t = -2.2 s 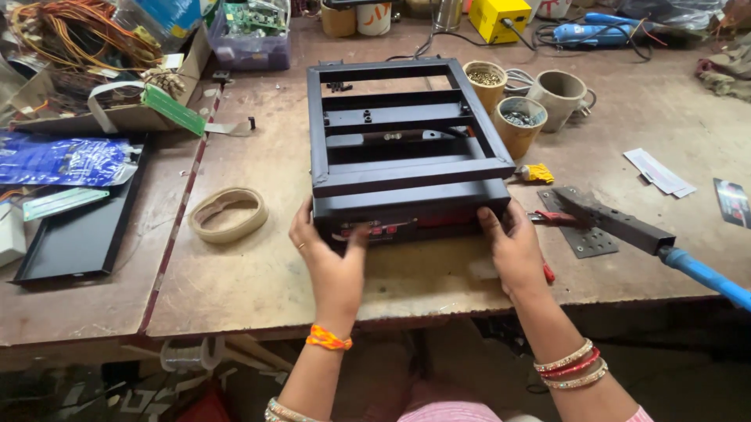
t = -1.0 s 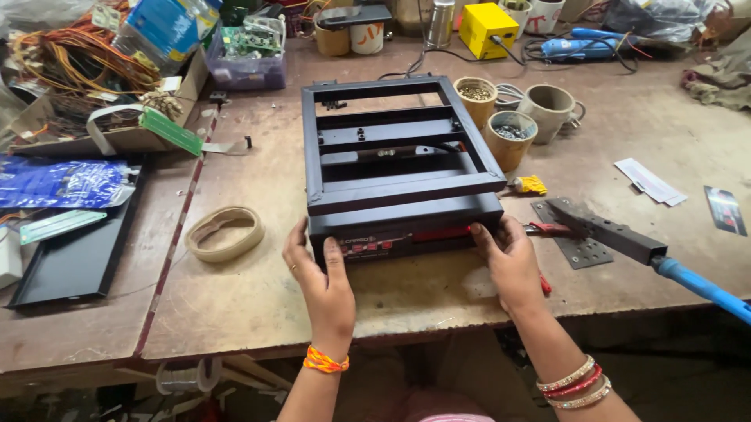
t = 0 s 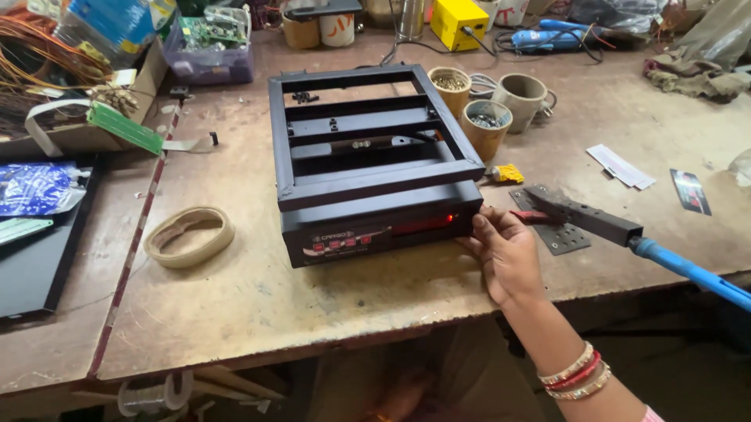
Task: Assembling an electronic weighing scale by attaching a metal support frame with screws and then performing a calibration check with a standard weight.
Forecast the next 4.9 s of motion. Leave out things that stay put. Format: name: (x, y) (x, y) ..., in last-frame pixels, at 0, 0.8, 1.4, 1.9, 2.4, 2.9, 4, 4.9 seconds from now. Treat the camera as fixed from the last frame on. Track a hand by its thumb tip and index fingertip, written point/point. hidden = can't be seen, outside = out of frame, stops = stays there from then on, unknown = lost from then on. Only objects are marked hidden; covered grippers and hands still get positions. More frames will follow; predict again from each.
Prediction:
left hand: (442, 394)/(446, 382) (459, 352)/(458, 346) (474, 300)/(471, 282) (419, 246)/(413, 245) (401, 245)/(401, 248) (410, 245)/(409, 242) (404, 250)/(404, 254) (408, 251)/(403, 242)
right hand: (484, 218)/(484, 218) (512, 272)/(495, 271) (502, 286)/(484, 296) (435, 241)/(423, 246) (428, 244)/(417, 243) (439, 235)/(422, 240) (428, 247)/(411, 246) (447, 237)/(425, 242)

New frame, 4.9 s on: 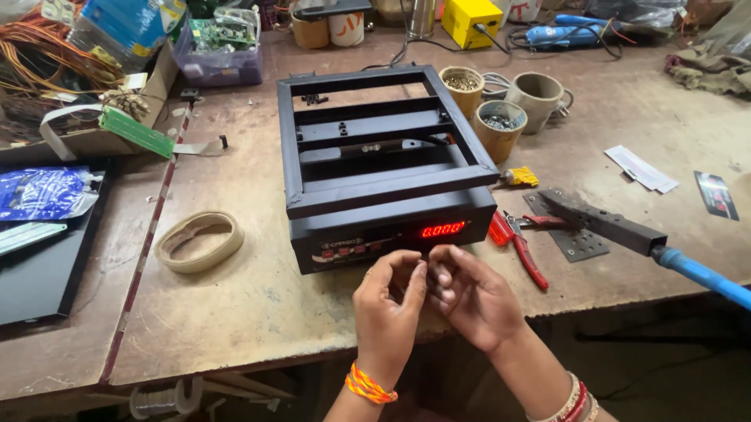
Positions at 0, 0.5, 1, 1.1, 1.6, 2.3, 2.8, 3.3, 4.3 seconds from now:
left hand: (421, 268)/(415, 258) (419, 268)/(415, 261) (414, 275)/(409, 275) (414, 278)/(409, 279) (409, 274)/(410, 274) (425, 274)/(420, 262) (417, 275)/(409, 276) (436, 298)/(423, 301) (414, 276)/(401, 263)
right hand: (460, 251)/(437, 256) (453, 256)/(430, 262) (438, 280)/(420, 272) (440, 280)/(420, 277) (459, 265)/(440, 266) (455, 259)/(439, 265) (436, 278)/(422, 273) (452, 267)/(451, 259) (460, 268)/(441, 264)

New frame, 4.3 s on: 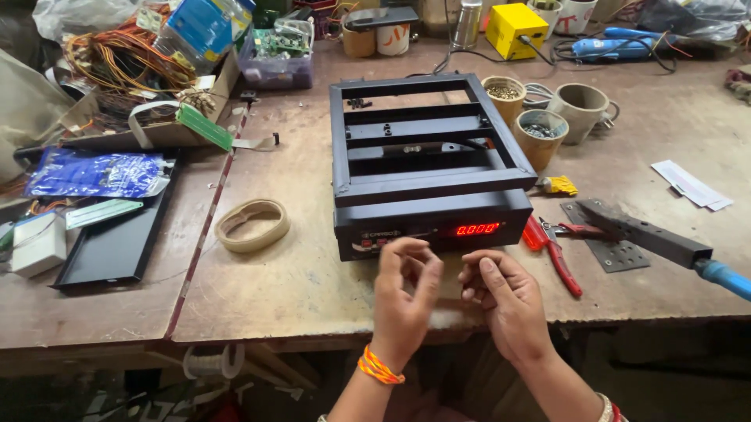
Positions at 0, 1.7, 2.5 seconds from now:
right hand: (488, 264)/(470, 259) (440, 285)/(418, 271) (415, 112)/(409, 60)

